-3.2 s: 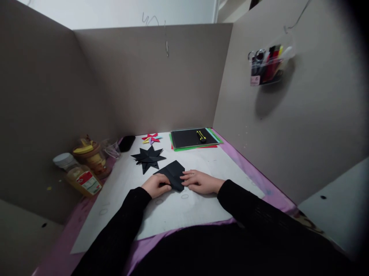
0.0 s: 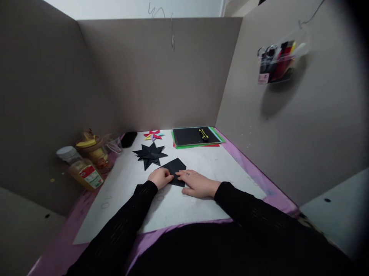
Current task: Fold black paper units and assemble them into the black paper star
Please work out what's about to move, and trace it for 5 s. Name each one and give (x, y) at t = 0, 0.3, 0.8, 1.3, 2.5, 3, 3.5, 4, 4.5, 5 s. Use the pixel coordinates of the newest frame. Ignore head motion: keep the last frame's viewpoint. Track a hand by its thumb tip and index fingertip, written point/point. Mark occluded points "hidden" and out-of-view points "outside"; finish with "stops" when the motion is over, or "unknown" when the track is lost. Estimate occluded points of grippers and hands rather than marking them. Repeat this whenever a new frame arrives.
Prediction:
left hand: (173, 176)/(168, 180) (173, 176)/(168, 179) (173, 176)/(168, 180) (173, 176)/(168, 179) (173, 176)/(177, 175) (173, 176)/(177, 176) (172, 177)/(172, 176) (176, 186)/(175, 177) (175, 182)/(172, 174) (171, 175)/(169, 178)
right hand: (184, 192)/(177, 180) (183, 192)/(176, 179) (183, 192)/(176, 178) (183, 192)/(175, 180) (190, 195)/(182, 189) (185, 178)/(179, 172) (179, 173)/(179, 171) stops

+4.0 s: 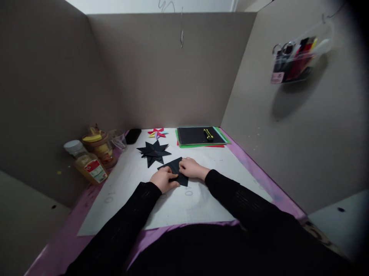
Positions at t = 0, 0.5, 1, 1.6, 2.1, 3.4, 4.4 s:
left hand: (179, 185)/(178, 176) (178, 181)/(175, 172) (174, 174)/(172, 177) (174, 173)/(172, 176) (174, 173)/(171, 176) (174, 173)/(172, 172) (177, 171)/(175, 170)

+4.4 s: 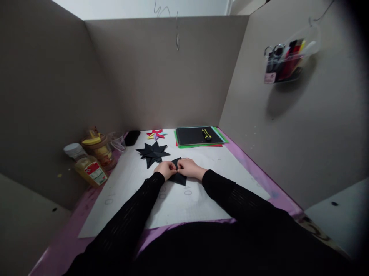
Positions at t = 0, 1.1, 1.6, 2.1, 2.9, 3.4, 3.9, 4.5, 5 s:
right hand: (179, 170)/(179, 169) (187, 189)/(181, 188) (174, 187)/(168, 183) (175, 190)/(172, 187) (193, 175)/(187, 173) (190, 173)/(184, 167) (187, 181)/(179, 174) (180, 173)/(179, 169) (178, 169)/(178, 169)

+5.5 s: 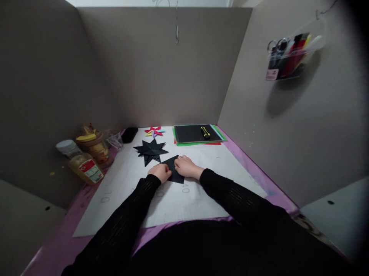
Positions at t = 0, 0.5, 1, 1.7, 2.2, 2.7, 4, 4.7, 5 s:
left hand: (170, 171)/(167, 173) (171, 172)/(172, 171) (175, 174)/(175, 176) (172, 177)/(177, 176) (168, 176)/(170, 177) unknown
right hand: (176, 166)/(176, 167) (176, 167)/(176, 167) (181, 169)/(177, 169) (184, 187)/(176, 185) (176, 188)/(164, 182) (178, 189)/(170, 182) (191, 180)/(183, 175) (186, 178)/(177, 166) (185, 194)/(176, 184)

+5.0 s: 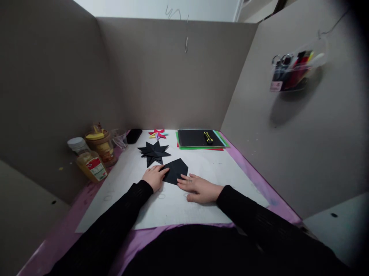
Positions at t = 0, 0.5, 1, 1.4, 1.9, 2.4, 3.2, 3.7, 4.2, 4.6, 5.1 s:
folded black paper unit: (174, 170) (170, 167) (168, 177) (172, 168) (171, 175) (175, 176) (172, 169) (163, 164) (167, 156) (161, 155) (169, 155)
left hand: (164, 175)/(169, 169) (169, 180)/(177, 177) (164, 170)/(166, 171) (152, 157)/(161, 157) (169, 172)/(167, 167) (176, 174)/(178, 172) (163, 167)/(159, 152) (164, 164)/(160, 162) (170, 167)/(169, 172) (165, 165)/(163, 171) (166, 165)/(165, 168)
right hand: (187, 197)/(178, 187) (184, 178)/(179, 166) (177, 181)/(171, 178) (191, 167)/(184, 162) (187, 166)/(184, 162) (181, 176)/(177, 176) (192, 160)/(193, 162) (170, 168)/(172, 173) (170, 163)/(174, 170) (191, 151)/(192, 156) (174, 168)/(178, 171)

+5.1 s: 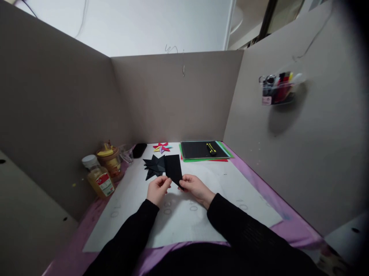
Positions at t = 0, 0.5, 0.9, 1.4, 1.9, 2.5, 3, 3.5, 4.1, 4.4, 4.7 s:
folded black paper unit: (174, 169) (179, 175) (180, 175) (178, 174) (167, 169) (168, 172) (180, 183) (171, 173) (183, 173) (187, 172) (191, 171)
left hand: (171, 179)/(170, 182) (171, 181)/(171, 185) (174, 183)/(173, 186) (176, 187)/(171, 193) (169, 179)/(165, 186) (176, 184)/(173, 189) (182, 198)/(177, 201) (176, 182)/(176, 184) (173, 179)/(175, 184) (178, 184)/(179, 184) (178, 187)/(179, 188)
right hand: (179, 182)/(183, 184) (178, 183)/(177, 182) (180, 181)/(178, 181) (177, 189)/(178, 182) (180, 183)/(183, 178) (176, 186)/(180, 187) (190, 169)/(192, 172) (180, 181)/(182, 182) (185, 175)/(188, 178) (184, 180)/(188, 177) (182, 185)/(180, 174)

